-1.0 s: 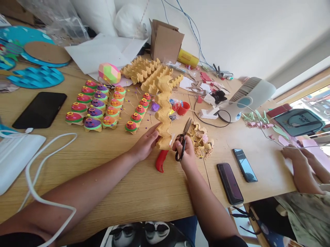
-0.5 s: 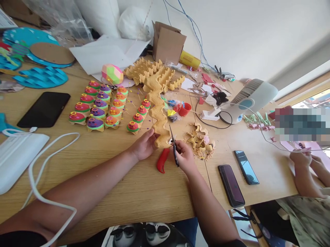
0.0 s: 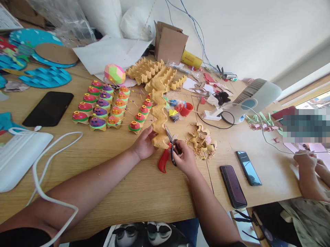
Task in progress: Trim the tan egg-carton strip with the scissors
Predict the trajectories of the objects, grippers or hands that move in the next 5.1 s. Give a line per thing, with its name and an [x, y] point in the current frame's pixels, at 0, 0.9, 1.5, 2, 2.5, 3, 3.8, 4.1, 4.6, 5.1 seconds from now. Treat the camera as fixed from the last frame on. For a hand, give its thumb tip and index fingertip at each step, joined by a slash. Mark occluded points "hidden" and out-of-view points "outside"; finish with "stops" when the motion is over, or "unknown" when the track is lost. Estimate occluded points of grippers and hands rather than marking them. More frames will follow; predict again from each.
left hand: [153, 126]/[162, 126] [154, 125]/[162, 125] [156, 124]/[163, 121] [155, 124]/[163, 124] [157, 127]/[166, 128] [160, 130]/[165, 129] [164, 134]/[166, 131] stops

